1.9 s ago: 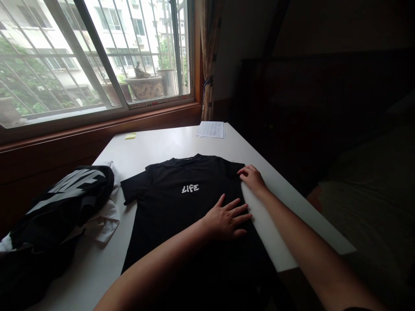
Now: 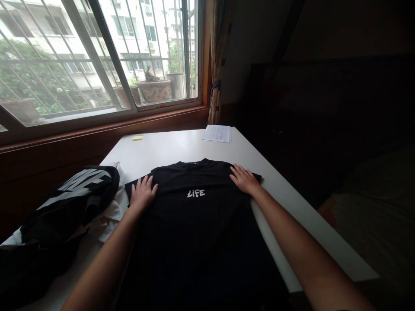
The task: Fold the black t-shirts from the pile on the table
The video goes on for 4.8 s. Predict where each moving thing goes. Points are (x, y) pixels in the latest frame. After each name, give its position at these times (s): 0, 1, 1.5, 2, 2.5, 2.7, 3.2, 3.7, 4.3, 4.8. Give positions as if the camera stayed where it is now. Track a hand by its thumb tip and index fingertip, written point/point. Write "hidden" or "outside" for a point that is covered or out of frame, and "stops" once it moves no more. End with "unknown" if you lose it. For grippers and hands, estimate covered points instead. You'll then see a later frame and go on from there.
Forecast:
black t-shirt with small white lettering: (197, 225) (198, 234) stops
left hand: (156, 184)/(151, 176) (179, 183)/(175, 175) (169, 173)/(168, 171) (175, 169)/(174, 169) (181, 170)/(183, 168) (192, 180)/(194, 175) (194, 183)/(194, 171) (192, 182)/(192, 173) (192, 182)/(190, 171) (192, 181)/(187, 171)
right hand: (231, 176)/(230, 168) (205, 180)/(207, 171) (206, 178)/(209, 169) (206, 178)/(208, 169) (207, 178)/(207, 168) (204, 182)/(199, 173) (200, 180)/(197, 172) (201, 181)/(198, 173) (201, 181)/(199, 171) (206, 181)/(206, 170)

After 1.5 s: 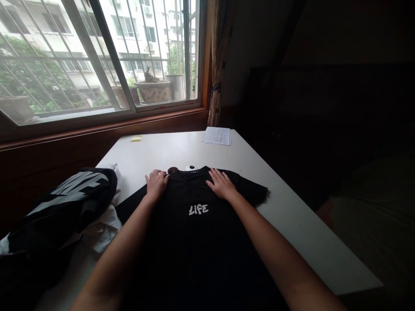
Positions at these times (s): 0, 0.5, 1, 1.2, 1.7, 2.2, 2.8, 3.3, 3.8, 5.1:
left hand: (169, 176)/(167, 173) (175, 171)/(174, 171) (181, 173)/(183, 171) (193, 183)/(195, 178) (194, 186)/(194, 174) (193, 185)/(192, 176) (192, 186)/(190, 174) (193, 185)/(187, 174) unknown
right hand: (207, 181)/(209, 172) (207, 181)/(209, 171) (208, 181)/(208, 171) (205, 185)/(200, 176) (201, 183)/(198, 175) (201, 184)/(199, 176) (202, 184)/(199, 174) (207, 184)/(206, 173) (228, 181)/(226, 171) (260, 182)/(255, 178)

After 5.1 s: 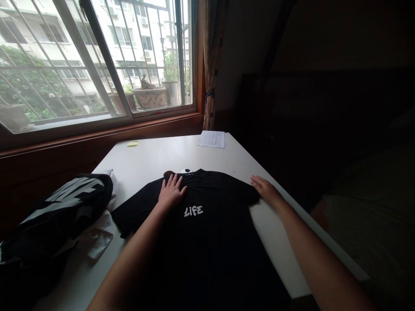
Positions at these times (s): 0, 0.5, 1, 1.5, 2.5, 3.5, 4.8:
right hand: (253, 183)/(249, 179) (254, 197)/(257, 199) (257, 202)/(264, 206) (259, 203)/(264, 210) (258, 200)/(261, 207) stops

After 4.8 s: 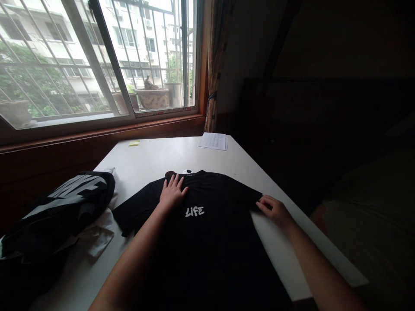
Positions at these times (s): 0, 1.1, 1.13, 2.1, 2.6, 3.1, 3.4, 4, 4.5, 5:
right hand: (257, 203)/(262, 209) (259, 198)/(263, 205) (258, 197)/(263, 204) (194, 188)/(194, 178) (197, 185)/(197, 176) (198, 186)/(197, 177) (198, 185)/(197, 176) (198, 185)/(197, 176) (190, 181)/(192, 173) (191, 182)/(193, 175)

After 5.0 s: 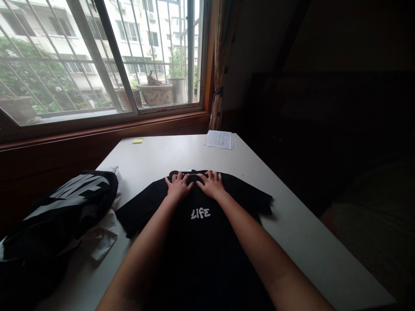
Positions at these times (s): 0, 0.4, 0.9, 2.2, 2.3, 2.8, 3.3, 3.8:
left hand: (193, 182)/(190, 175) (191, 184)/(190, 176) (191, 185)/(190, 176) (182, 191)/(181, 179) (175, 191)/(174, 180) (154, 191)/(151, 180) (136, 199)/(136, 187) (137, 190)/(143, 184)
right hand: (197, 182)/(198, 175) (200, 183)/(199, 176) (204, 186)/(201, 178) (220, 188)/(219, 177) (220, 188)/(219, 177) (220, 188)/(219, 177) (222, 186)/(220, 175) (222, 185)/(220, 174)

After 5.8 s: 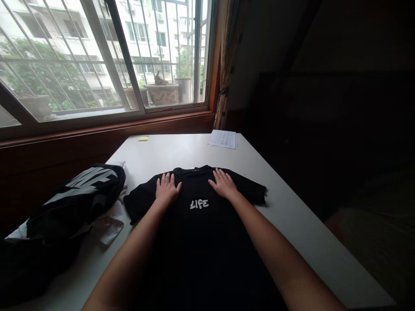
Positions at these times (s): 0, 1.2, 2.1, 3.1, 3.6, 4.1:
right hand: (209, 180)/(214, 171) (253, 185)/(257, 182) (212, 179)/(213, 171) (213, 175)/(211, 171) (212, 176)/(212, 170) (210, 179)/(207, 172)

